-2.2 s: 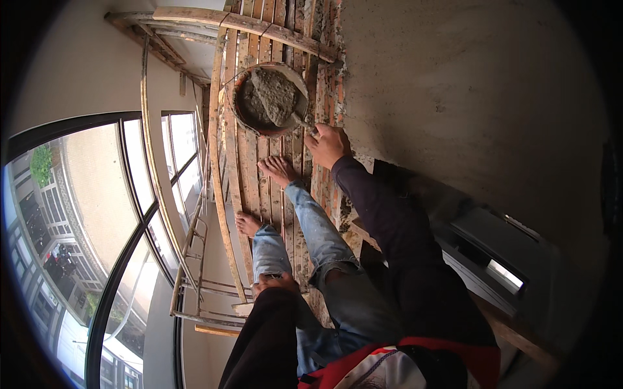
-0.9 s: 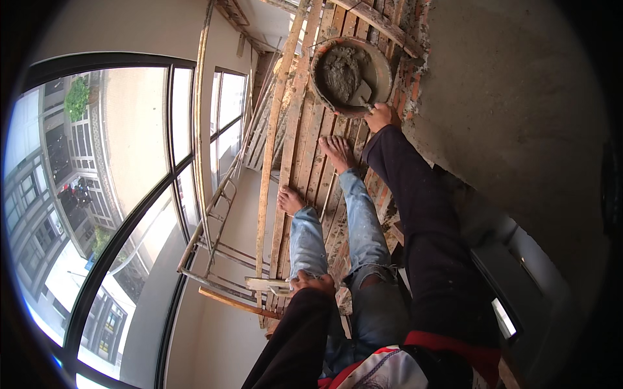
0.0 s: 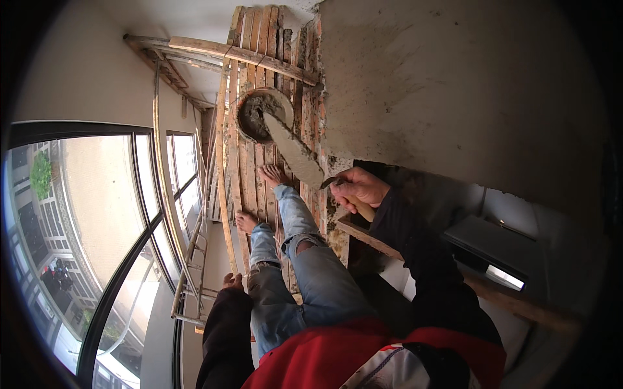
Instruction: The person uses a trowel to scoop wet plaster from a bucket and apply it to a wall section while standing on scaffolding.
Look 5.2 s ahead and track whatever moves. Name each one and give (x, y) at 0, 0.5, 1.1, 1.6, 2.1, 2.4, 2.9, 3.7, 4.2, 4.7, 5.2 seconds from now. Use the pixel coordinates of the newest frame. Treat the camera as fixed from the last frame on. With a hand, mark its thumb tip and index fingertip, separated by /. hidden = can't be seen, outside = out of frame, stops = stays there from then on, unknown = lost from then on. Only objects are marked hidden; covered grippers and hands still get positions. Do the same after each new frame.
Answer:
trowel with wooden handle: (313, 172) (345, 156) (281, 129) (281, 134) (361, 199) (463, 193) (347, 150) (454, 187) (438, 143) (364, 186) (298, 127)
left hand: (241, 279)/(232, 275) (279, 281)/(265, 283) (314, 281)/(284, 283) (289, 261)/(266, 262) (262, 288)/(254, 278) (240, 302)/(235, 303) (243, 327)/(240, 326) (234, 289)/(232, 287) (232, 298)/(231, 296) (237, 297)/(238, 295) (296, 339)/(291, 335)
right hand: (336, 189)/(338, 196) (352, 177)/(355, 172) (281, 142)/(287, 140) (291, 155)/(297, 153) (380, 217)/(380, 224) (464, 210)/(464, 219) (349, 166)/(357, 162) (448, 218)/(458, 208) (436, 171)/(441, 175) (379, 211)/(374, 197) (311, 139)/(306, 128)

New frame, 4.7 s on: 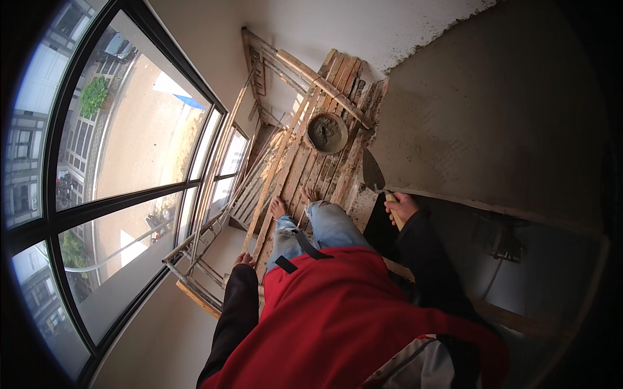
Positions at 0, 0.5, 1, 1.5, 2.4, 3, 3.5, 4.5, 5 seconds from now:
trowel with wooden handle: (381, 187) (349, 148) (330, 142) stops
orange water bucket: (239, 349) (239, 349) (239, 349) (239, 349) (239, 349) (239, 349) (242, 350) (227, 306) (286, 237)
left hand: (246, 251)/(246, 252) (274, 312)/(270, 309) (308, 308)/(305, 309) (305, 315)/(304, 314) (294, 347)/(295, 345) (269, 358)/(271, 359) (243, 353)/(248, 354) (224, 326)/(232, 330) (285, 258)/(275, 265)
right hand: (386, 203)/(385, 197) (355, 156)/(355, 150) (349, 185)/(348, 183) (338, 208)/(342, 211) (292, 237)/(294, 238) (299, 308)/(306, 287) (308, 329)/(312, 310) (302, 295)/(309, 286) (328, 272)/(328, 270)

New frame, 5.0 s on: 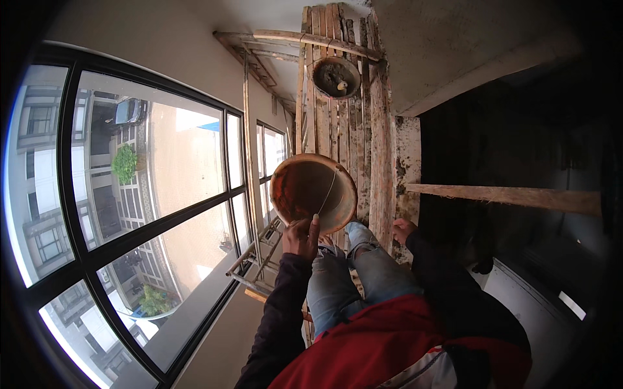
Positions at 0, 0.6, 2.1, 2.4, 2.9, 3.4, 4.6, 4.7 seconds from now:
orange water bucket: (313, 194) (343, 151) (331, 115) (331, 115) (331, 116) (331, 116) (302, 257) (309, 285)
left hand: (316, 218)/(309, 231) (355, 152)/(346, 161) (342, 101)/(337, 108) (342, 101)/(336, 108) (342, 99)/(337, 106) (342, 98)/(337, 104) (315, 271)/(327, 274) (317, 301)/(328, 301)
right hand: (391, 227)/(392, 224) (374, 185)/(369, 185) (355, 135)/(348, 140) (356, 137)/(349, 140) (355, 137)/(349, 141) (356, 139)/(348, 142) (399, 175)/(400, 155) (403, 166)/(403, 148)

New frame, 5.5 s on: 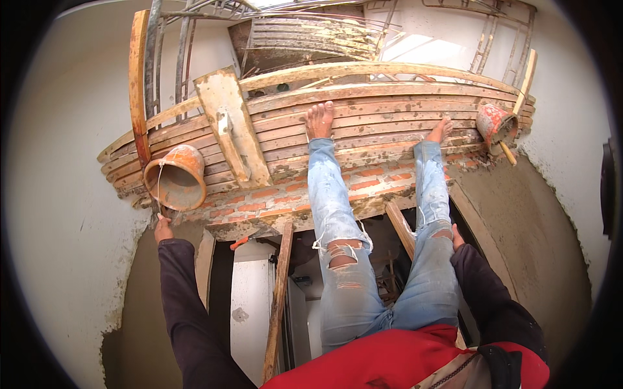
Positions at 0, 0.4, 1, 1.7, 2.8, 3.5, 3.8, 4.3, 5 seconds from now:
trowel with wooden handle: (504, 148) (504, 148) (493, 138) (497, 136) (508, 150) (497, 143) (517, 150) (509, 142) (503, 145)
left hand: (160, 212)/(168, 221) (238, 196)/(227, 190) (468, 238)/(451, 213) (476, 233)/(463, 203) (481, 179)/(477, 155) (487, 157)/(484, 144) (476, 157)/(471, 150) (480, 158)/(475, 152) (483, 178)/(480, 154)
right hand: (454, 222)/(436, 230) (449, 235)/(443, 243) (489, 136)/(482, 144) (491, 145)/(488, 143) (501, 169)/(499, 161) (491, 156)/(487, 153) (511, 169)/(509, 162) (504, 155)/(499, 153) (500, 150)/(497, 151)

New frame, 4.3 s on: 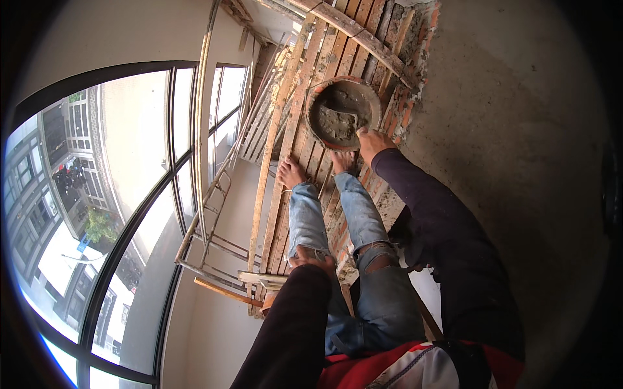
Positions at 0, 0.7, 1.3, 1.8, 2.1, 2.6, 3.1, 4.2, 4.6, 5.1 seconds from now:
trowel with wooden handle: (353, 119) (352, 135) (354, 131) (356, 114) (366, 127) (362, 127) (354, 113) (372, 140) (359, 120) (369, 104)
left hand: (308, 241)/(303, 240) (317, 259)/(297, 250) (323, 264)/(296, 252) (324, 263)/(295, 250) (324, 262)/(295, 250) (326, 261)/(297, 249) (329, 265)/(299, 253) (327, 262)/(296, 251) (329, 262)/(299, 251) (332, 261)/(303, 252)
right hand: (366, 140)/(368, 135) (360, 137)/(357, 148) (360, 135)/(360, 143) (369, 123)/(369, 116) (377, 149)/(378, 149) (366, 140)/(369, 143) (361, 131)/(364, 124) (387, 141)/(375, 151) (366, 132)/(370, 125) (390, 116)/(388, 104)

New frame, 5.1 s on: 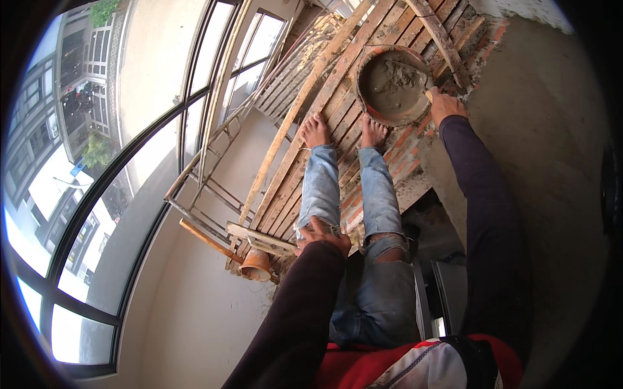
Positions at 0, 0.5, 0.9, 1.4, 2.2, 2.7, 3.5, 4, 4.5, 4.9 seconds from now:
trowel with wooden handle: (424, 86) (414, 106) (412, 110) (399, 108) (409, 114) (401, 79) (378, 70) (423, 107) (400, 112) (407, 97)
right hand: (438, 105)/(439, 93) (425, 137)/(428, 126) (415, 131)/(416, 129) (401, 133)/(407, 123) (424, 143)/(424, 133) (402, 100)/(403, 101) (386, 98)/(392, 94) (441, 142)/(444, 129) (395, 122)/(399, 129) (416, 100)/(408, 111)

